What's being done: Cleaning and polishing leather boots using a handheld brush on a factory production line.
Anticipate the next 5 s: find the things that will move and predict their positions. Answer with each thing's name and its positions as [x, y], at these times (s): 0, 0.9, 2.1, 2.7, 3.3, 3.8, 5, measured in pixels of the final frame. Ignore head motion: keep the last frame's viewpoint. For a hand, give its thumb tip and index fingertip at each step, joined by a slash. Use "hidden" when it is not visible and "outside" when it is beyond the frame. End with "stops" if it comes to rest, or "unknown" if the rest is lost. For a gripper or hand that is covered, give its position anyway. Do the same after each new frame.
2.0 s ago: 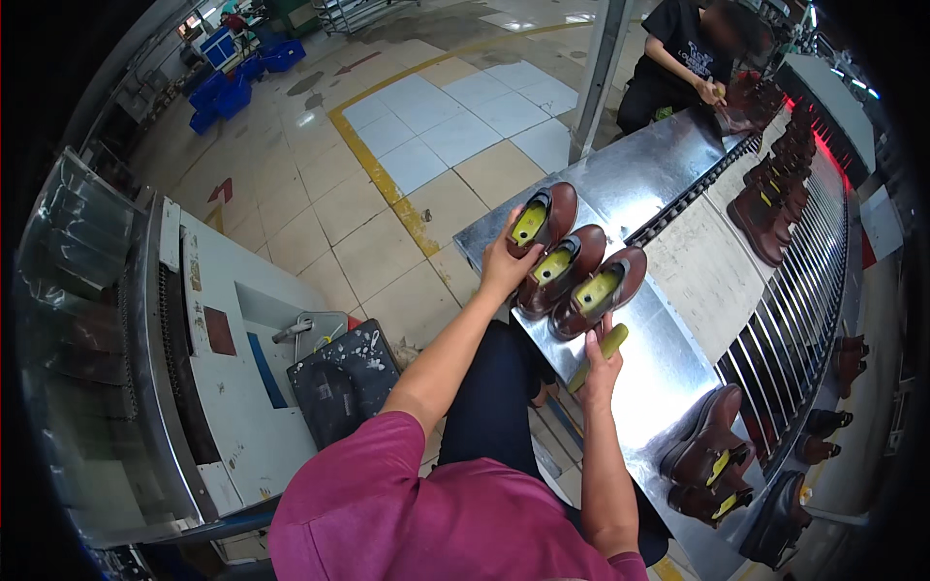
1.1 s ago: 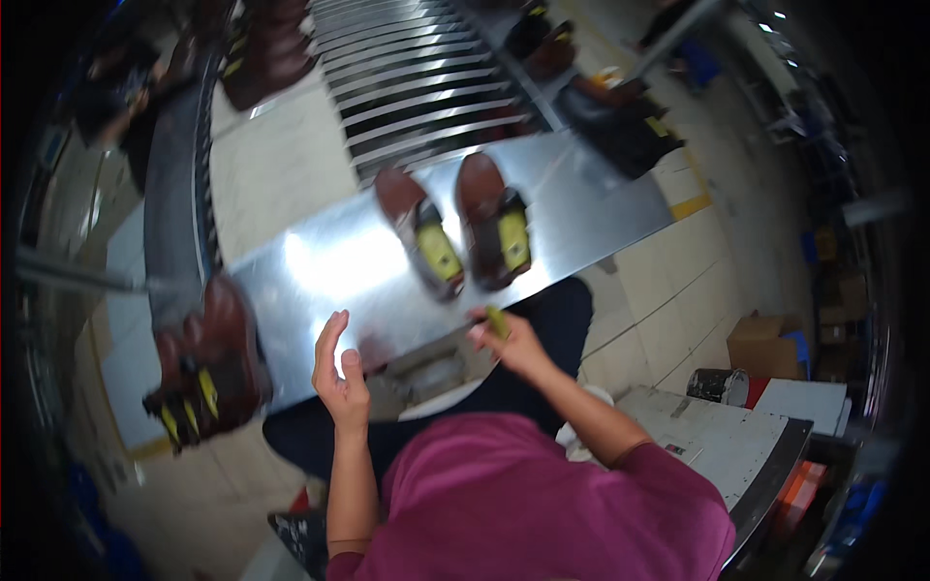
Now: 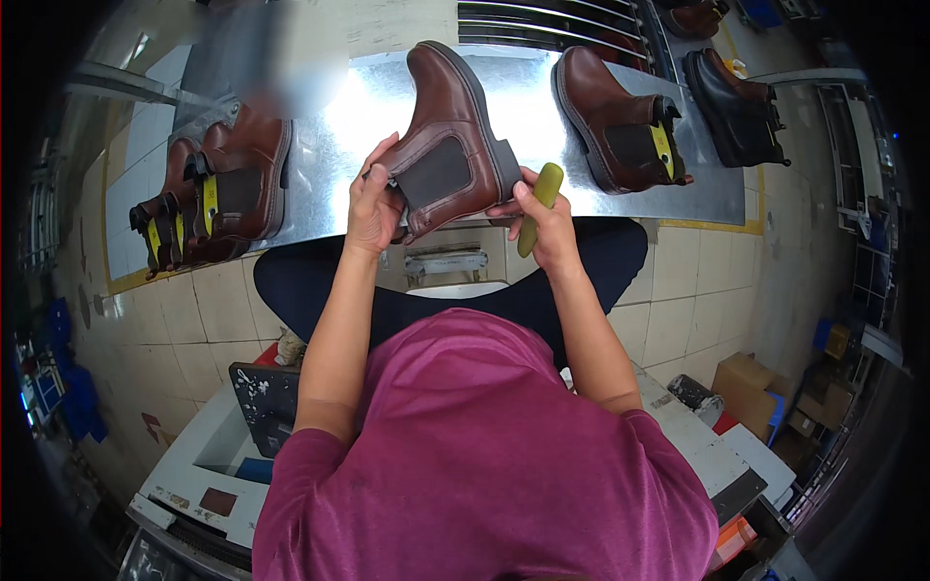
olive-green handheld brush tool: [539, 206] [544, 207] [540, 112] [513, 52] [517, 61] [545, 117] [569, 193]
brown leather ankle boot: [448, 148] [453, 155] [456, 167] [458, 157] [457, 153] [460, 158] [431, 172]
left hand: [378, 160]/[398, 135] [360, 167]/[395, 140] [375, 120]/[444, 182] [376, 121]/[443, 191] [378, 122]/[447, 192] [385, 120]/[448, 188] [451, 196]/[426, 170]
right hand: [519, 184]/[514, 170] [528, 181]/[524, 171] [532, 78]/[509, 75] [496, 30]/[472, 39] [499, 39]/[477, 56] [533, 105]/[505, 122] [578, 159]/[544, 152]

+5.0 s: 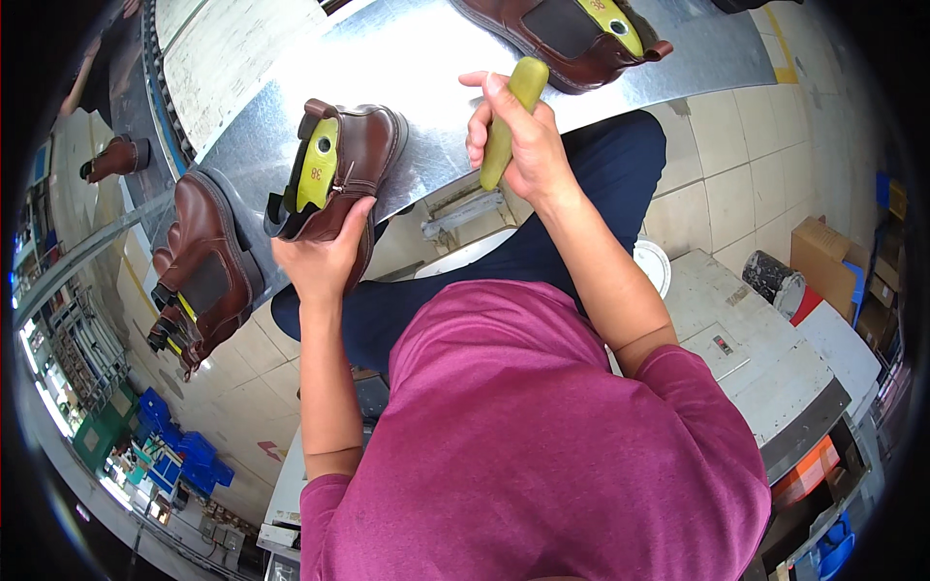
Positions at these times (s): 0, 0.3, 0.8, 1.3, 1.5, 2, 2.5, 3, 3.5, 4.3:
olive-green handheld brush tool: [511, 122] [488, 111] [485, 114] [388, 183] [350, 220] [361, 223] [438, 111] [390, 217] [441, 222] [449, 88]
brown leather ankle boot: [341, 182] [313, 209] [323, 259] [302, 290] [308, 305] [327, 307] [288, 207] [293, 195] [311, 166] [308, 175]
left hand: [374, 194]/[336, 182] [334, 215]/[293, 195] [306, 277]/[292, 250] [319, 318]/[279, 286] [348, 322]/[288, 300] [363, 315]/[293, 320] [259, 143]/[247, 149] [155, 187]/[198, 118] [183, 167]/[229, 133] [187, 262]/[198, 196]
right hand: [497, 78]/[462, 84] [447, 92]/[444, 91] [445, 100]/[445, 90] [345, 193]/[342, 149] [314, 234]/[302, 204] [328, 236]/[313, 204] [390, 108]/[397, 87] [366, 248]/[374, 233] [402, 219]/[405, 202] [422, 44]/[420, 44]

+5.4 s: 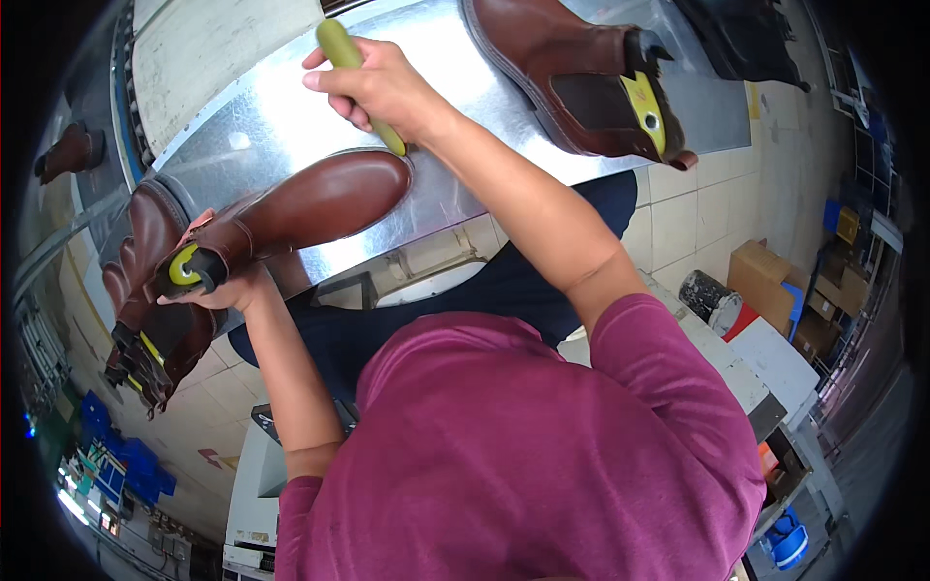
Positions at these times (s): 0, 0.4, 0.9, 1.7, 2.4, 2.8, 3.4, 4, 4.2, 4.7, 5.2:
olive-green handheld brush tool: [360, 87] [452, 118] [415, 88] [549, 86] [508, 69] [481, 75] [413, 140] [391, 162] [379, 172] [376, 177] [317, 180]
brown leather ankle boot: [291, 214] [282, 203] [294, 216] [360, 230] outside outside hidden hidden hidden hidden hidden
brown leather ankle boot: [167, 298] [167, 298] [167, 298] [167, 298] [167, 298] [167, 298] [167, 298] [174, 285] [212, 258] [221, 252] [246, 286]
left hand: [163, 308]/[197, 216] [156, 299]/[170, 210] [175, 305]/[192, 231] [356, 273]/[303, 212] outside outside [187, 517]/[178, 510] [189, 302]/[184, 306] [244, 274]/[218, 269] [132, 319]/[179, 245] [198, 384]/[207, 289]
right hand: [310, 81]/[311, 75] [423, 79]/[426, 72] [370, 63]/[373, 52] [504, 54]/[505, 35] [469, 30]/[468, 49] [445, 68]/[455, 79] [420, 148]/[420, 127] [402, 168]/[392, 147] [398, 172]/[384, 150] [393, 177]/[381, 157] [282, 156]/[273, 164]

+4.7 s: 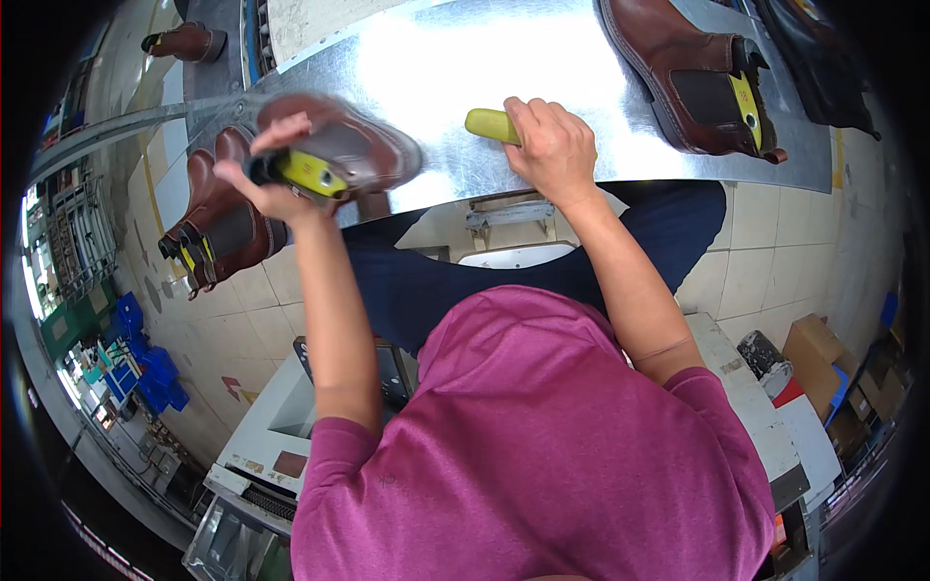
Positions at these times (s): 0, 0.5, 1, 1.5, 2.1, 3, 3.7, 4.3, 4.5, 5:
olive-green handheld brush tool: [498, 128] [450, 107] [399, 91] [443, 90] [413, 76] [398, 74] [479, 167] [424, 137] [433, 134] [419, 121]
brown leather ankle boot: [331, 151] [350, 187] [349, 191] [353, 178] [350, 182] [353, 177] [357, 203] stops
left hand: [216, 185]/[292, 131] [262, 265]/[307, 177] [270, 274]/[311, 196] [269, 257]/[307, 164] [320, 244]/[305, 160] [280, 240]/[304, 155] [276, 277]/[307, 203] [278, 268]/[314, 198] [278, 268]/[315, 195] [285, 277]/[310, 198]
right hand: [512, 134]/[508, 110] [424, 76]/[410, 84] [353, 79]/[360, 83] [409, 66]/[412, 70] [374, 70]/[379, 69] [366, 58]/[372, 62] [434, 170]/[438, 157] [413, 155]/[432, 146] [419, 158]/[439, 151] [405, 147]/[430, 141]

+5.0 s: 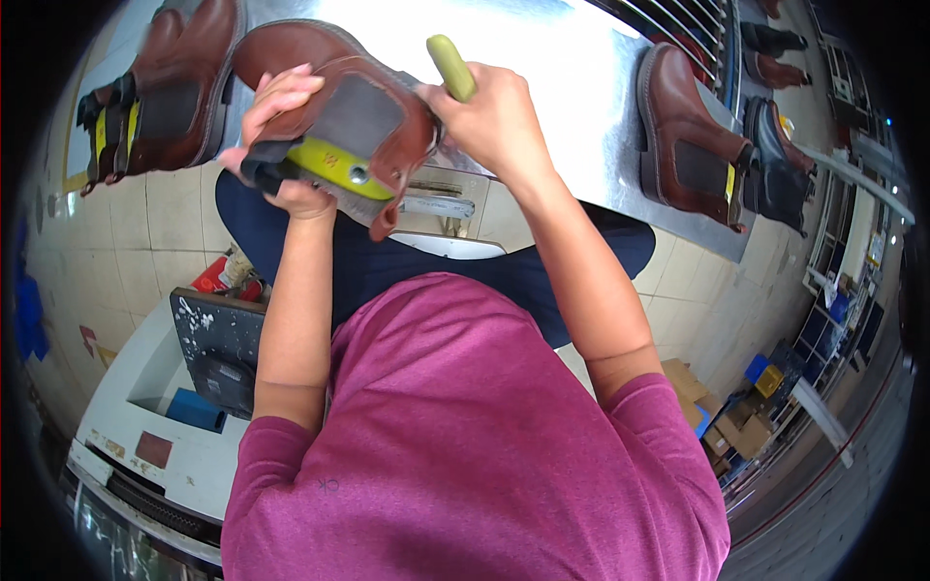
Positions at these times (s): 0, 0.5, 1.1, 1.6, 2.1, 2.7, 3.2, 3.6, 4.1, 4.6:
olive-green handheld brush tool: [455, 73] [477, 103] [428, 73] [453, 114] [515, 146] [535, 147] [537, 74] [517, 65] [521, 80] [499, 72]
brown leather ankle boot: [343, 123] [344, 122] [336, 124] [341, 126] [343, 117] [360, 86] [365, 121] [369, 130] [362, 122] [389, 92]
left hand: [226, 186]/[302, 95] [217, 193]/[295, 103] [224, 192]/[306, 103] [227, 198]/[304, 104] [204, 186]/[287, 90] [229, 69]/[320, 27] [356, 165]/[335, 83] [373, 173]/[344, 88] [364, 164]/[311, 106] [381, 130]/[366, 105]
right hand: [427, 90]/[450, 97] [441, 113]/[446, 116] [425, 95]/[443, 92] [451, 124]/[461, 120] [481, 144]/[482, 149] [513, 126]/[506, 128] [552, 29]/[523, 32] [519, 19]/[501, 32] [554, 31]/[537, 42] [540, 10]/[530, 23]

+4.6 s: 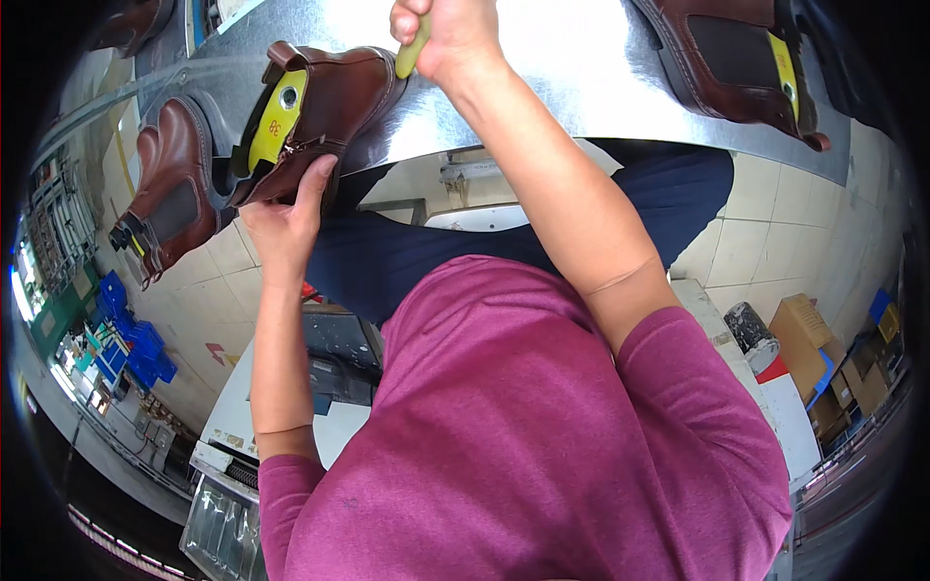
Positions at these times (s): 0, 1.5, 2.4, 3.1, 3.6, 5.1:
olive-green handheld brush tool: [417, 36] [492, 195] [304, 176] [291, 168] [278, 143] [313, 244]
brown leather ankle boot: [320, 119] [345, 85] [351, 56] [393, 34] hidden [865, 117]
brown leather ankle boot: [727, 61] [727, 61] [727, 61] [727, 61] [727, 61] [312, 95]
left hand: [329, 156]/[306, 141] [353, 222]/[345, 192] [332, 170]/[329, 151] [311, 156]/[314, 148] [303, 128]/[311, 129] [303, 254]/[340, 225]
right hand: outside [470, 164]/[472, 174] [335, 127]/[392, 29] [359, 42]/outside unknown

